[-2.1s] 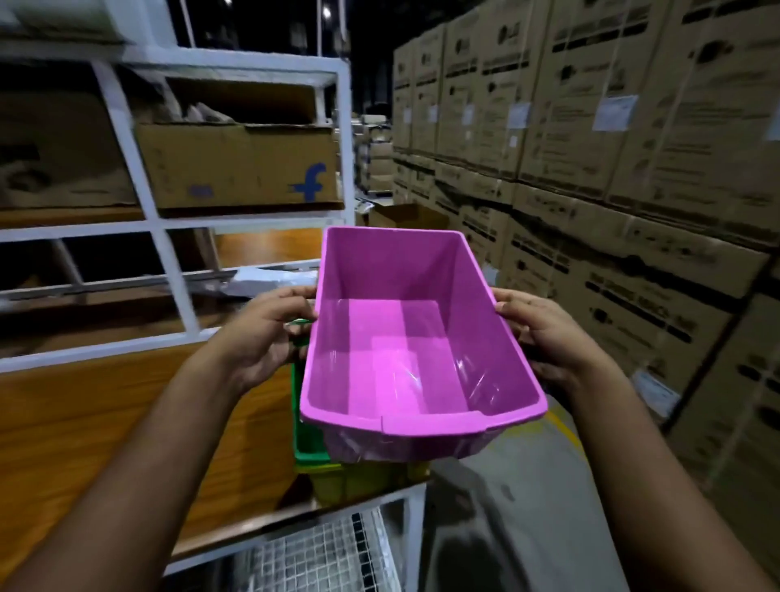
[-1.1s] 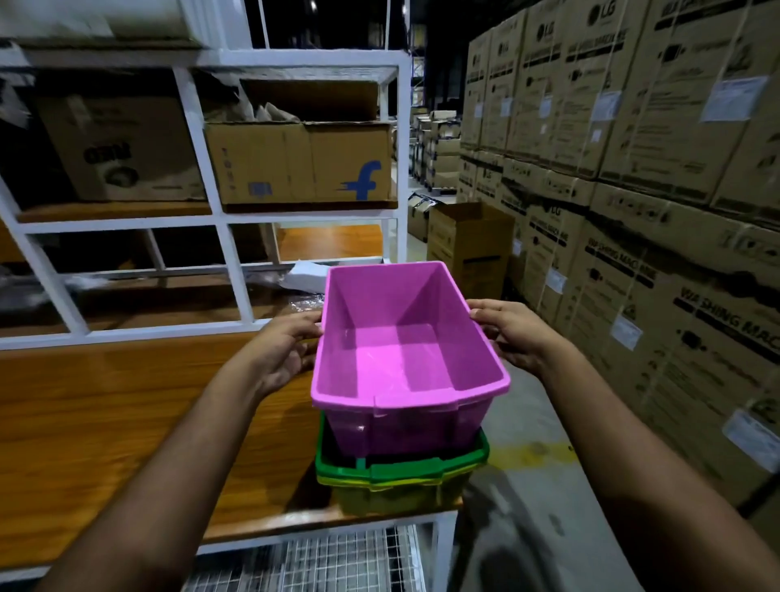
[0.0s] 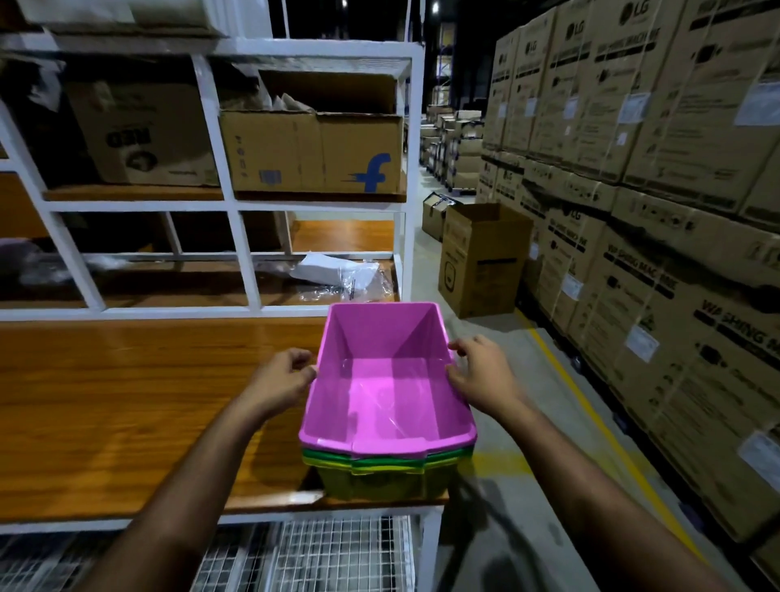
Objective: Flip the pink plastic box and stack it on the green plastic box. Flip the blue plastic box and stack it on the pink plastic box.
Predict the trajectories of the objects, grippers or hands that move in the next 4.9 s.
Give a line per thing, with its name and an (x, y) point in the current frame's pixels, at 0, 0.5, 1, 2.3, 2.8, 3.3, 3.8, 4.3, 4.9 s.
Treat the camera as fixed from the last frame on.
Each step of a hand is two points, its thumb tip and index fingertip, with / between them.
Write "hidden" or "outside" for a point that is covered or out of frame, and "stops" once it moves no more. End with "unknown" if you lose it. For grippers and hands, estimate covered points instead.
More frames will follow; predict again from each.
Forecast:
pink plastic box: (388, 385) (404, 361) stops
left hand: (315, 368)/(311, 355) (190, 453)/(177, 413) outside outside outside outside outside outside outside
right hand: (445, 364)/(449, 343) (287, 407)/(293, 372) outside outside outside outside outside outside outside

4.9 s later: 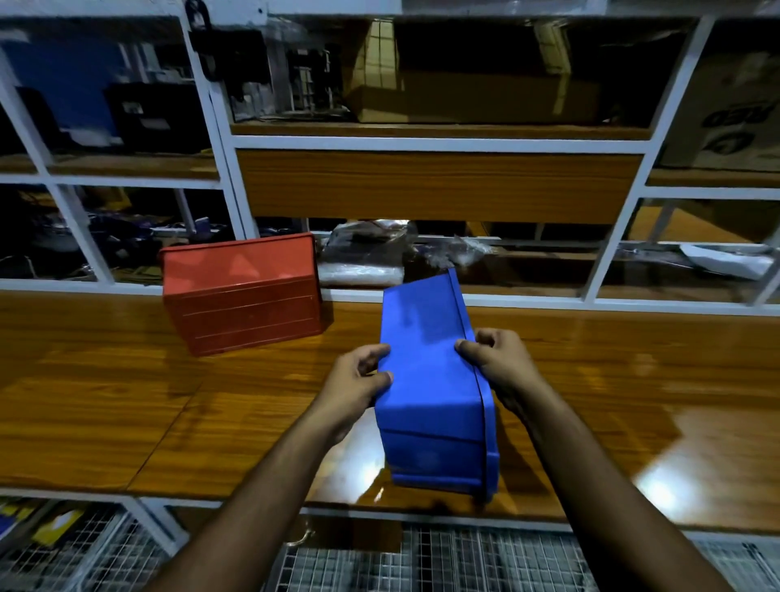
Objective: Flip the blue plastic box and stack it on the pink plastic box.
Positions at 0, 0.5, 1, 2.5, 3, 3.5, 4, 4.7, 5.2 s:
blue plastic box: (435, 381) (415, 385) (387, 394) outside outside hidden hidden outside outside
left hand: (389, 376)/(387, 345) (420, 353)/(402, 325) (319, 388)/(339, 373) (696, 551)/(729, 529) outside unknown
right hand: (457, 345)/(455, 344) (441, 327)/(429, 341) (455, 378)/(447, 360) outside unknown

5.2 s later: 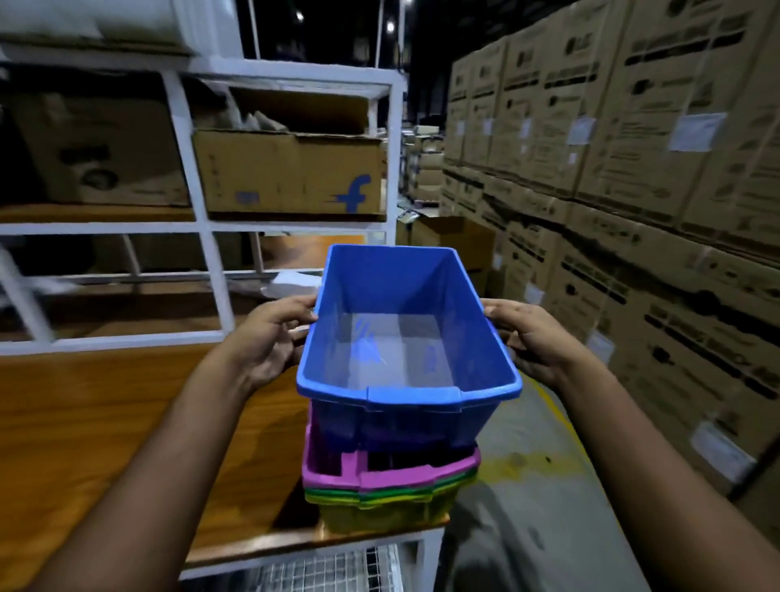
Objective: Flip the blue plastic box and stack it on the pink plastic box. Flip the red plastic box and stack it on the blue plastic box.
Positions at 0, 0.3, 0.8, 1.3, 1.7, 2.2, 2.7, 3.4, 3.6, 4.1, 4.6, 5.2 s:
blue plastic box: (400, 344) (383, 365) (379, 398) (377, 386) (377, 386) (377, 386) hidden hidden hidden hidden hidden hidden
left hand: (314, 319)/(334, 298) (308, 356)/(323, 333) (305, 399)/(312, 377) (301, 398)/(300, 381) (209, 475)/(187, 434) outside unknown
right hand: (483, 314)/(468, 306) (462, 330)/(448, 325) (454, 376)/(444, 377) (444, 375)/(440, 353) (329, 422)/(320, 380) outside outside outside outside outside outside outside

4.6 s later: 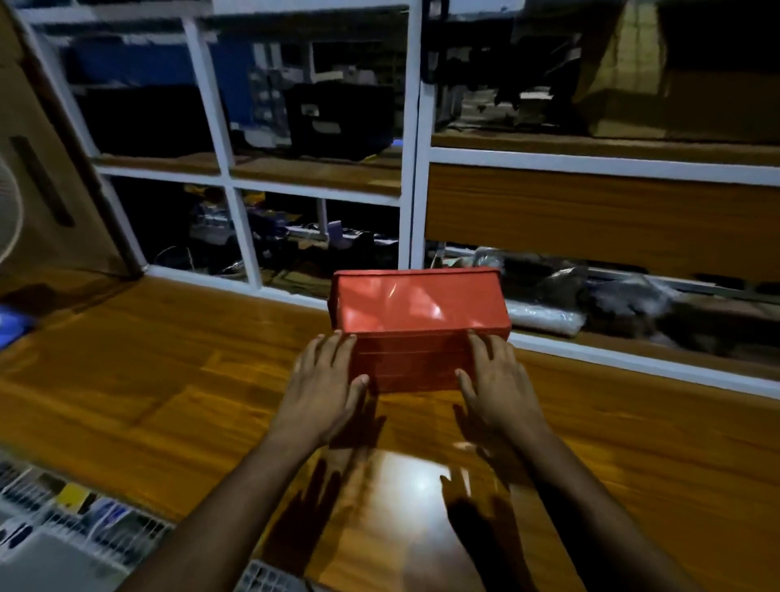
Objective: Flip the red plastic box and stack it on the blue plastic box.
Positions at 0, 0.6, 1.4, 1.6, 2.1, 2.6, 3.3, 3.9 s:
red plastic box: (418, 327) (424, 330) (429, 375) (431, 377) (439, 376) (432, 382) (426, 404) (439, 430)
left hand: (365, 372)/(349, 334) (348, 332)/(346, 327) (321, 360)/(325, 357) (324, 375)/(322, 364) (352, 402)/(336, 385) (320, 351)/(314, 342) (343, 366)/(356, 364) (350, 392)/(372, 374)
right hand: (459, 368)/(474, 329) (476, 338)/(496, 345) (511, 427)/(529, 396) (510, 425)/(524, 393) (418, 389)/(445, 388) (452, 410)/(505, 381) (489, 403)/(480, 389) (506, 427)/(499, 425)

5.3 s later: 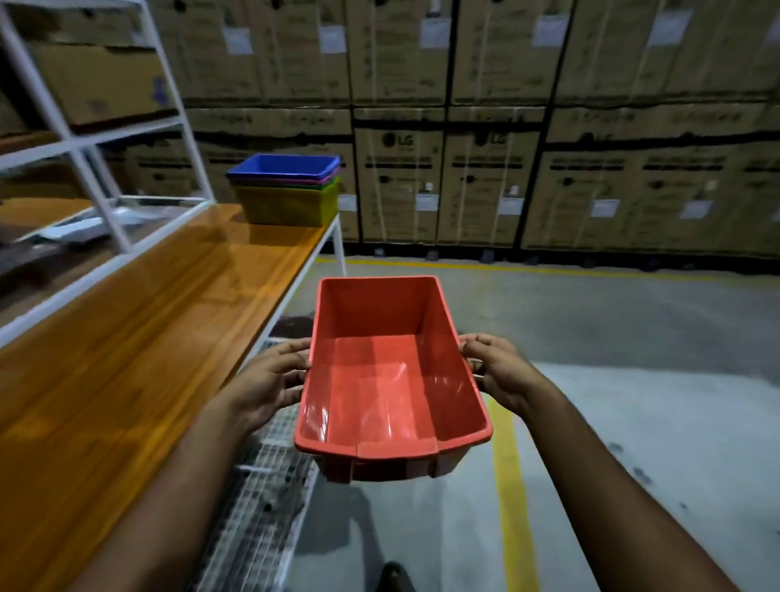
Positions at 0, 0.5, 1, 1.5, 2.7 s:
red plastic box: (386, 376) (483, 245) (482, 186) (404, 142) (300, 147)
left hand: (311, 368)/(325, 344) (434, 233)/(442, 223) (446, 178)/(448, 170) (377, 126)/(375, 127) (285, 147)/(278, 142)
right hand: (457, 349)/(451, 345) (533, 236)/(527, 232) (516, 170)/(509, 171) (427, 123)/(420, 127) (304, 127)/(297, 131)

